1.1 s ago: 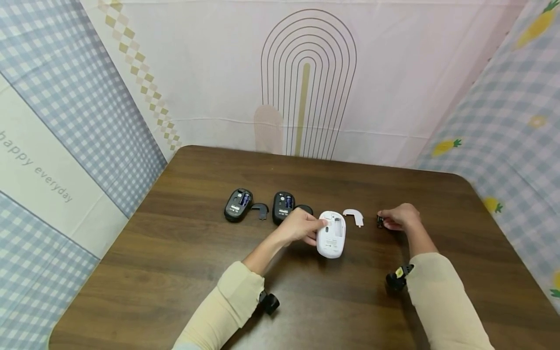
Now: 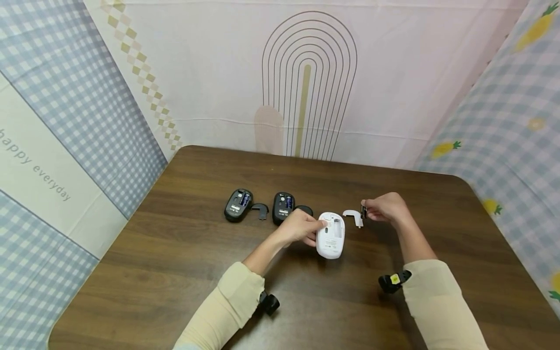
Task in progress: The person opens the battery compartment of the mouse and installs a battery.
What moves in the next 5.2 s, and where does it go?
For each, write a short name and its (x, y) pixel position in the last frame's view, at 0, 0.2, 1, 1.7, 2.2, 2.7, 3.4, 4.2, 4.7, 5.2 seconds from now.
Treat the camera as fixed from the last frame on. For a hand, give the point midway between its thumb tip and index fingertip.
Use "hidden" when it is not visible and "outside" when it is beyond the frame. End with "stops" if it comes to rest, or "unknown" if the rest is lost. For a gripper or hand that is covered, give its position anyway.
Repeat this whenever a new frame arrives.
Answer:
black and gold battery: (364, 211) (357, 209) (339, 211) (335, 216) stops
left hand: (327, 229) (326, 228) (327, 226) (325, 224) (323, 223) stops
right hand: (365, 206) (360, 203) (341, 204) (337, 207) (337, 214) (336, 216) (336, 218) (333, 210) stops

